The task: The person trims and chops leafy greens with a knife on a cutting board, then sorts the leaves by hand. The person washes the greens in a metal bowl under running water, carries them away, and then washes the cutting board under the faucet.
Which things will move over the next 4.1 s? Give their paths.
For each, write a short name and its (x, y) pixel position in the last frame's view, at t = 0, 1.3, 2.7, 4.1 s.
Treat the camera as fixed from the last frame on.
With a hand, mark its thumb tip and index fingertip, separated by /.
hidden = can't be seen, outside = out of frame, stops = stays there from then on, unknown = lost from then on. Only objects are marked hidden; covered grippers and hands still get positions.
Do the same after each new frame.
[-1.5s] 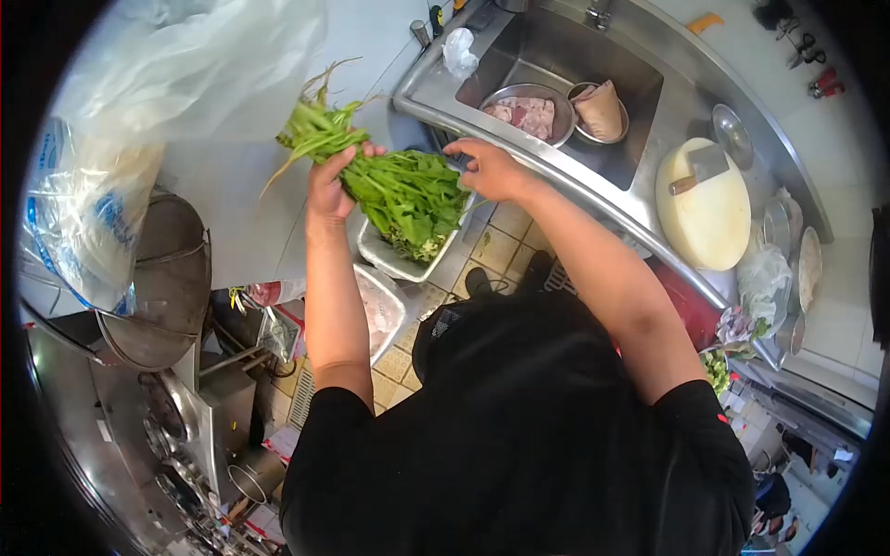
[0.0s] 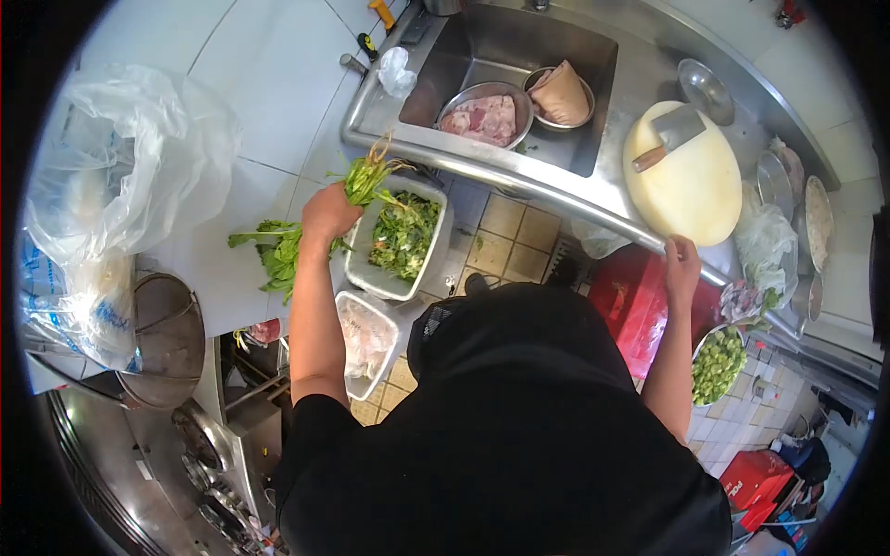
bunch of leafy greens: (317, 222) (312, 244) (279, 262) (294, 256)
cleaver with wooden handle: (672, 133) (401, 168) (341, 212) (450, 156)
left hand: (363, 209)/(353, 194) (340, 230)/(327, 225) (310, 232)/(296, 228) (237, 248)/(239, 243)
right hand: (672, 241)/(674, 239) (433, 233)/(434, 220) (389, 242)/(395, 232) (477, 199)/(486, 192)

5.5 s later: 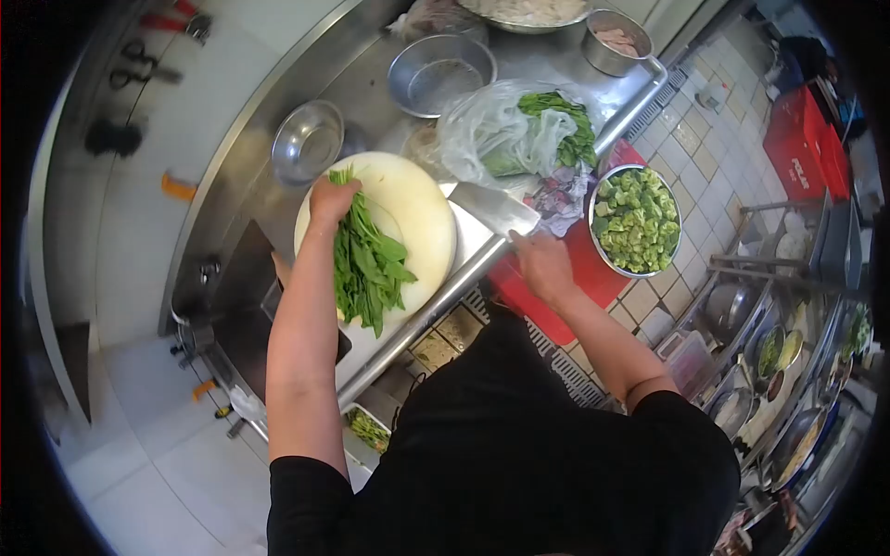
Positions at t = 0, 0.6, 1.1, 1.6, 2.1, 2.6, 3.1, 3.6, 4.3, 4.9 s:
bunch of leafy greens: (364, 257) (352, 226) stops
clear plastic bag of greens: (515, 135) (515, 135) (498, 134) (495, 138) (503, 146) (510, 149) (505, 141) (494, 142) (493, 134) (488, 143)
left hand: (359, 183)/(345, 183) (542, 113)/(547, 114) (457, 150)/(464, 139) (477, 139)/(477, 137) (485, 129)/(479, 120) (498, 129)/(494, 129) (476, 99)/(482, 103) (455, 98)/(458, 95) (457, 117)/(449, 92) (446, 111)/(436, 94)
right hand: (525, 253)/(520, 235) (521, 129)/(521, 115) (510, 117)/(501, 109) (501, 126)/(491, 112) (513, 141)/(502, 131) (512, 153)/(509, 147) (488, 122)/(481, 116) (494, 121)/(493, 115) (464, 121)/(456, 114) (475, 124)/(471, 115)

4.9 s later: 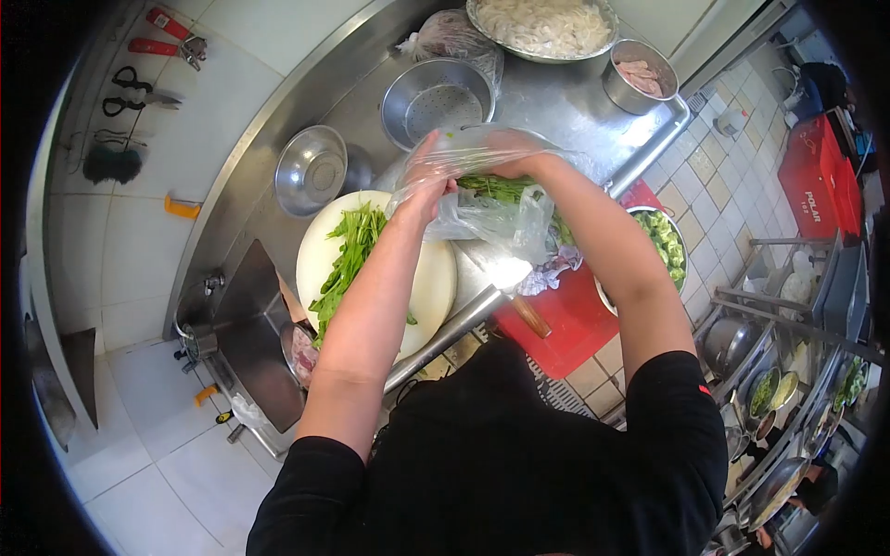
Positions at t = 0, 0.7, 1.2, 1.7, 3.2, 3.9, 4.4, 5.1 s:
clear plastic bag of greens: (494, 192) (501, 195) (503, 200) (481, 200) (388, 402) (388, 402) (454, 262) (486, 209)
bunch of leafy greens with roots: hidden (531, 187) (551, 195) (637, 168) (262, 485) (274, 497) (259, 492) (266, 415)
left hand: (452, 156)/(443, 133) (465, 149)/(464, 132) (480, 159)/(479, 150) (508, 174)/(479, 144) (257, 481)/(232, 459) (256, 494)/(257, 488) (232, 490)/(236, 486) (301, 421)/(289, 409)
right hand: (482, 167)/(479, 155) (536, 188)/(526, 166) (586, 169)/(582, 171) (694, 123)/(676, 118) (250, 495)/(232, 466) (329, 403)/(328, 368) (522, 269)/(520, 251) (475, 176)/(478, 160)

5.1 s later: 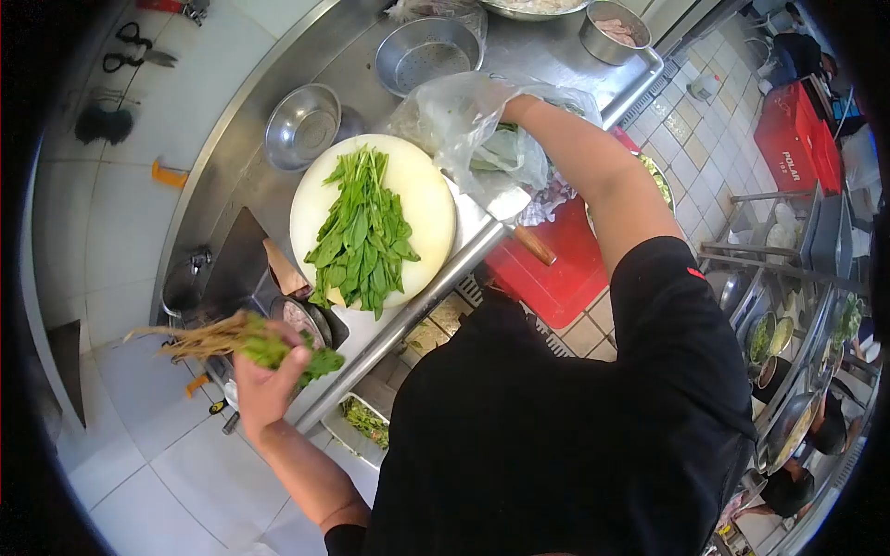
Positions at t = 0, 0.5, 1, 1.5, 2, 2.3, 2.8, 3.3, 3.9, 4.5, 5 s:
clear plastic bag of greens: (487, 132) (509, 128) (522, 132) (519, 128) (526, 122) (521, 124) (512, 122) (511, 122) (519, 121) stops
bunch of leafy greens with roots: (264, 347) (491, 170) (454, 150) (459, 155) (436, 149) (434, 149) (437, 138) (449, 133) (455, 130) (451, 138) (459, 136)
bunch of leafy greens with roots: hidden hidden hidden hidden hidden hidden hidden hidden (509, 118) (527, 108) (564, 95)
left hand: (305, 350)/(291, 340) (527, 172)/(516, 169) (476, 118)/(467, 116) (483, 126)/(475, 129) (454, 113)/(444, 119) (451, 111)/(444, 121) (443, 94)/(445, 103) (476, 96)/(469, 101) (485, 97)/(479, 103) (473, 105)/(471, 112) (478, 95)/(471, 107)
right hand: (470, 114)/(471, 102) (482, 122)/(477, 115) (519, 125)/(506, 111) (504, 143)/(502, 132) (486, 135)/(487, 129) (496, 123)/(490, 113) (515, 121)/(506, 109) (520, 122)/(510, 112) (521, 127)/(505, 115) (541, 103)/(530, 91) (582, 52)/(581, 37)

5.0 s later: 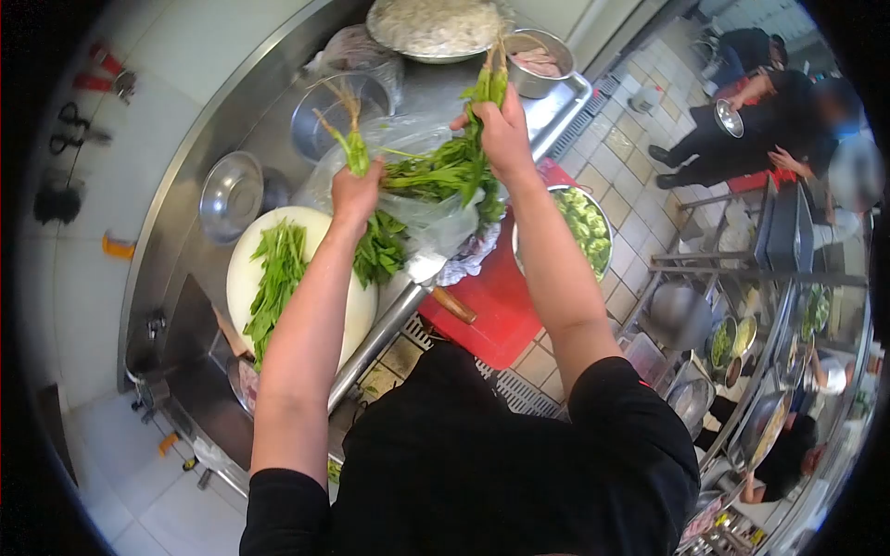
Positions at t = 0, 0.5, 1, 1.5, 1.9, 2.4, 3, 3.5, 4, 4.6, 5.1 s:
clear plastic bag of greens: (424, 192) (416, 192) (406, 233) (406, 233) (406, 233) (406, 233) (406, 233) (406, 233) (385, 237) (387, 208) (436, 181)
bunch of leafy greens with roots: (367, 206) (350, 208) (286, 231) (253, 379) (219, 475) outside outside (265, 506) (277, 510) (258, 515) (250, 503)
bunch of leafy greens with roots: (462, 156) (491, 164) (438, 200) (303, 340) (225, 468) (250, 552) (257, 554) (273, 500) (283, 509) (263, 513) (255, 502)
left hand: (383, 161)/(379, 172) (366, 161)/(362, 178) (313, 177)/(312, 199) (280, 354)/(279, 332) (210, 463)/(206, 451) (225, 551)/(207, 542) outside/(229, 540) (241, 509)/(242, 491) (243, 520)/(253, 523) (226, 524)/(234, 526) (212, 512)/(221, 515)
right hand: (479, 105)/(479, 87) (540, 64)/(525, 60) (484, 50)/(455, 56) (251, 214)/(207, 224) (164, 450)/(149, 441) (226, 552)/(222, 545) (248, 554)/(235, 551) (274, 529)/(251, 516) (429, 258)/(438, 240) (419, 173)/(424, 152) (514, 196)/(522, 201)

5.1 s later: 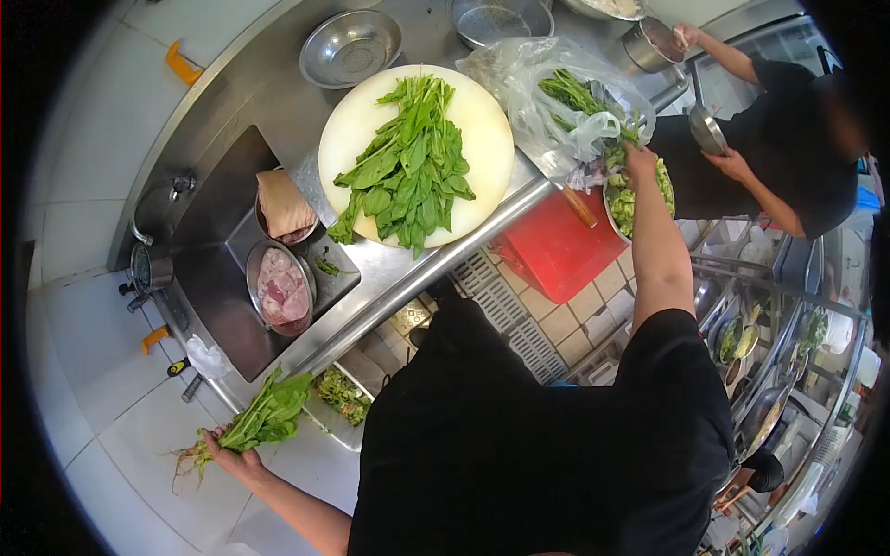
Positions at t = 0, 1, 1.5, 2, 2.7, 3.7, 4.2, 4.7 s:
cleaver with wooden handle: (559, 178) (559, 178) (559, 178) (559, 178) (559, 178) (529, 107) (279, 487) (300, 501)
clear plastic bag of greens: (563, 104) (552, 103) (544, 96) (640, 59) (614, 229) (556, 294) hidden hidden
bunch of leafy greens with roots: (257, 421) (265, 439) (263, 424) (259, 419) (249, 415) (287, 482) (324, 480) (344, 493)
bunch of leafy greens with roots: (264, 420) (271, 438) (270, 422) (265, 418) (256, 412) (289, 481) (332, 482) (350, 494)
purple and white cloth: (591, 170) (591, 170) (623, 164) (655, 159) (614, 299) hidden hidden hidden
left hand: (204, 431)/(216, 436) (214, 458)/(224, 458) (210, 445)/(220, 447) (206, 438)/(216, 438) (194, 428)/(206, 432) (277, 465)/(274, 466) (301, 468)/(300, 468) (320, 484)/(318, 483)
right hand: (624, 141)/(625, 148) (604, 71)/(632, 47) (550, 108)/(557, 88) (686, 85)/(684, 84) (630, 234)/(636, 231) (540, 157)/(548, 139) (306, 482)/(303, 477) (320, 490)/(317, 486)

